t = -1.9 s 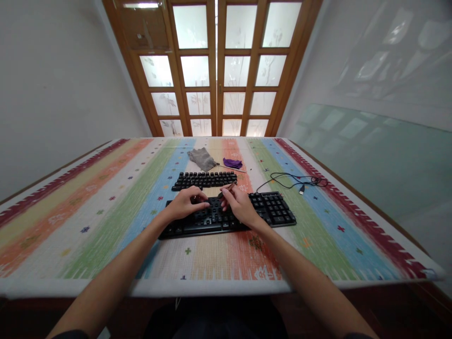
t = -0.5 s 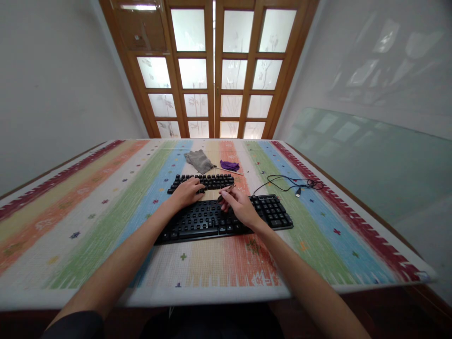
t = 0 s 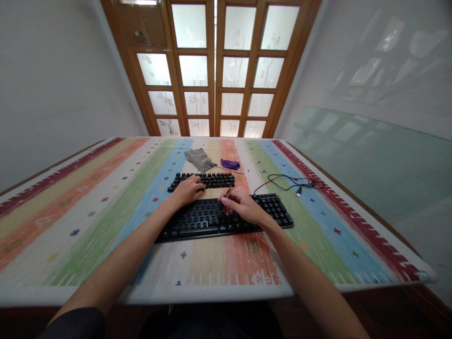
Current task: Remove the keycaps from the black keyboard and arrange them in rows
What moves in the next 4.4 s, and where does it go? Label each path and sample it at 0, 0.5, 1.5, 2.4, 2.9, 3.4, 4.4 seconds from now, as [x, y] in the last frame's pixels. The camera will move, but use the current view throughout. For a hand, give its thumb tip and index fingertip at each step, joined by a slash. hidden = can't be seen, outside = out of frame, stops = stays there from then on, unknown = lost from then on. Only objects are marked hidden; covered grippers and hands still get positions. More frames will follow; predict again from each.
small dark keycap prying tool: [228, 193] [219, 202] [228, 191] [230, 189] [229, 190] [235, 196] [220, 199]
black keycap: hidden hidden [210, 201] [206, 191] [204, 190] [205, 189] hidden
left hand: [202, 191]/[204, 191] [201, 191]/[204, 189] [214, 207]/[214, 204] [207, 193]/[206, 194] [205, 192]/[205, 191] [205, 191]/[205, 191] [202, 199]/[201, 202]
right hand: [221, 200]/[220, 204] [213, 210]/[212, 212] [226, 190]/[223, 191] [224, 194]/[222, 197] [223, 194]/[222, 199] [228, 203]/[229, 207] [213, 207]/[217, 213]

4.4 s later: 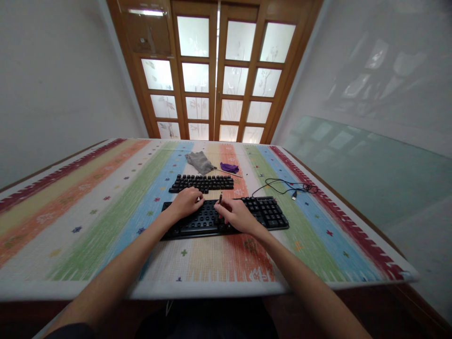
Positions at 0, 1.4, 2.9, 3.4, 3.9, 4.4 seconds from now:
small dark keycap prying tool: [220, 200] [232, 198] [243, 192] stops
black keycap: hidden [219, 208] [215, 193] [211, 190] stops
left hand: [202, 199]/[201, 203] [222, 215]/[221, 208] [215, 197]/[216, 198] [211, 194]/[212, 195] stops
right hand: [214, 207]/[217, 213] [232, 202]/[225, 204] [239, 193]/[235, 195] [238, 195]/[234, 195] stops

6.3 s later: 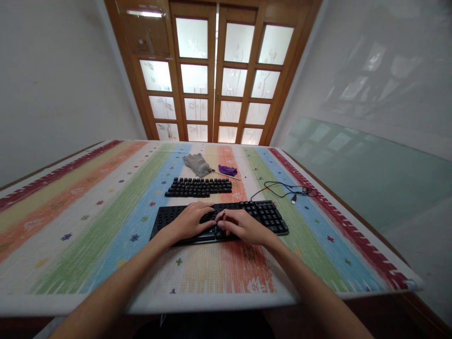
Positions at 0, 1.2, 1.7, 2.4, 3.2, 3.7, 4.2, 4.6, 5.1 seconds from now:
small dark keycap prying tool: [222, 218] [229, 200] [231, 202] [230, 202] [241, 194] [241, 194] [240, 195] [239, 195] [242, 203]
black keycap: hidden [215, 219] [214, 218] [214, 217] [210, 198] [213, 194] stops
left hand: [215, 223]/[216, 214] [214, 221]/[213, 218] [211, 219]/[211, 218] [213, 221]/[212, 221] [208, 202]/[207, 202] [212, 196]/[212, 197] [212, 195]/[210, 197] [212, 195]/[211, 195] [217, 209]/[216, 210]
right hand: [219, 224]/[217, 227] [224, 204]/[222, 208] [225, 205]/[223, 210] [225, 207]/[224, 214] [235, 196]/[231, 199] [236, 196]/[232, 200] [234, 197]/[232, 204] [233, 199]/[229, 202] [236, 207]/[236, 213]

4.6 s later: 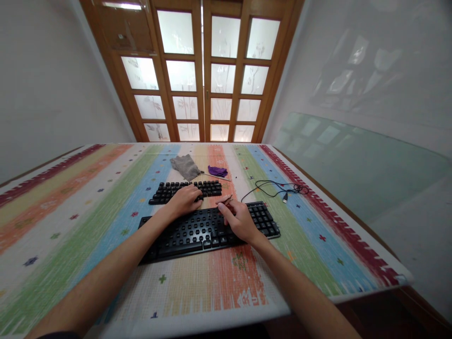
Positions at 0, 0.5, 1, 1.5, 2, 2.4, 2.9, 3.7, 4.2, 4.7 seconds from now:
small dark keycap prying tool: [226, 201] [230, 209] [214, 216] [227, 199] [229, 205] [232, 204] stops
black keycap: hidden hidden hidden hidden hidden [212, 215] [213, 210] [207, 199] stops
left hand: [200, 200]/[200, 199] [205, 216]/[204, 216] [202, 225]/[205, 224] [208, 228]/[211, 211] [211, 223]/[213, 210] [212, 220]/[213, 213] [214, 216]/[214, 209] [208, 201]/[209, 201] stops
right hand: [219, 205]/[216, 208] [223, 214]/[223, 220] [208, 225]/[211, 229] [222, 202]/[220, 206] [224, 209]/[218, 210] [226, 209]/[222, 210] stops

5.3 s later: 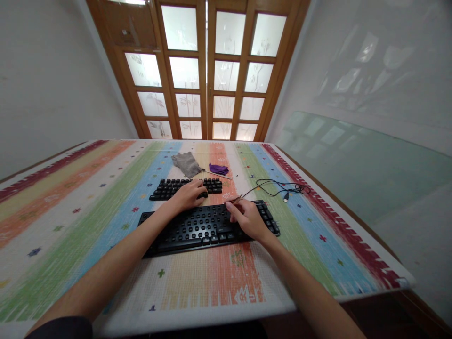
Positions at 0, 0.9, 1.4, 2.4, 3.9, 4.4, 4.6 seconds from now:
small dark keycap prying tool: [233, 200] [238, 197] [235, 212] [226, 220] [226, 226] stops
left hand: [203, 197]/[205, 195] [203, 198]/[206, 194] [223, 235]/[221, 229] [222, 233]/[218, 233] [222, 231]/[221, 234] stops
right hand: [226, 204]/[226, 211] [233, 199]/[232, 204] [234, 217]/[236, 224] [229, 235]/[235, 231] [233, 228]/[231, 231] stops

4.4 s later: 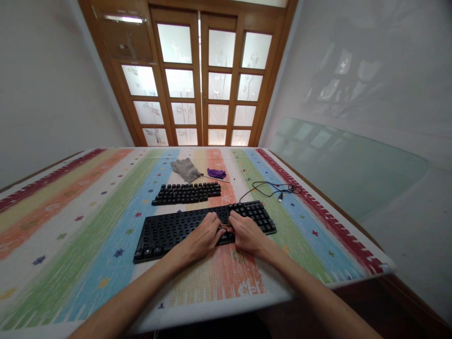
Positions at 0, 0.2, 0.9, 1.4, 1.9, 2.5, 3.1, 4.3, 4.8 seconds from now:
small dark keycap prying tool: [226, 226] [226, 225] [222, 207] hidden hidden hidden [227, 186] [157, 239] [131, 245]
wide black keycap: hidden [224, 228] [212, 209] [165, 199] [156, 199] [152, 199] [154, 203] stops
left hand: [223, 230]/[223, 233] [224, 230]/[223, 233] [210, 214]/[209, 209] [170, 196]/[171, 195] [161, 195]/[162, 193] [156, 193]/[159, 193] [142, 200]/[148, 193] [139, 260]/[141, 253] [138, 259]/[143, 252]
right hand: [233, 227]/[230, 229] [232, 227]/[230, 229] [219, 209]/[220, 208] [215, 198]/[217, 198] [216, 198]/[217, 197] [216, 198]/[215, 196] [223, 189]/[226, 191] [158, 244]/[157, 246] [137, 249]/[140, 253]

